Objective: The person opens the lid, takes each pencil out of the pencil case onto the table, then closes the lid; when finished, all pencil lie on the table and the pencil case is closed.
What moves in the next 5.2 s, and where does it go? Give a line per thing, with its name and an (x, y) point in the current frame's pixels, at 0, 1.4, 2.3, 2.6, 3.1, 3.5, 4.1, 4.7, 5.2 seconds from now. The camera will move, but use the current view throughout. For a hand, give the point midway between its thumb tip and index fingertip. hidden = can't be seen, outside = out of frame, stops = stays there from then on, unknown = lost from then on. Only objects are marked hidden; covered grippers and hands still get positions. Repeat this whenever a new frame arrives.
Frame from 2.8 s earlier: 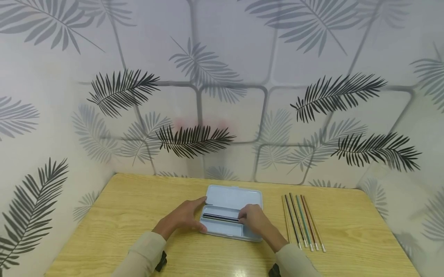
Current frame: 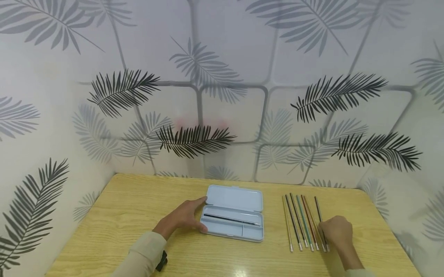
black pencil: (232, 219) (231, 220) (232, 215) (239, 206) (272, 200) (304, 203) (327, 222) stops
right hand: (318, 222) (241, 214) (242, 212) (250, 206) (277, 204) (303, 208) (324, 227) (319, 221) (273, 205)

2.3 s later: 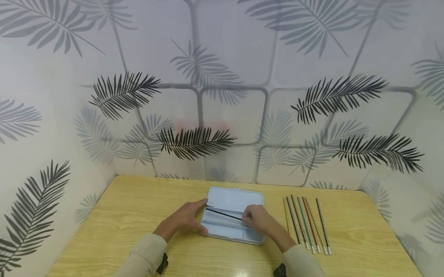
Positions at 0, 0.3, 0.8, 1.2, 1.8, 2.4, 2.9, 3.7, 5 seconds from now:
black pencil: (233, 217) (240, 207) (273, 202) (305, 205) (328, 223) stops
right hand: (243, 214) (251, 208) (278, 206) (305, 210) (326, 229) (321, 223) (273, 206) (239, 217) (244, 207)

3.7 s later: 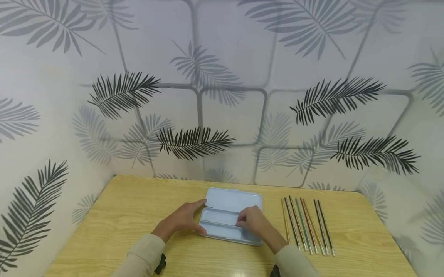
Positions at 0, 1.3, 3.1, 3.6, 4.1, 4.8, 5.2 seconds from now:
yellow pencil: hidden (236, 208) (333, 230) stops
right hand: (237, 217) (242, 207) (329, 230) (312, 214) (269, 189) (255, 186) (257, 185)

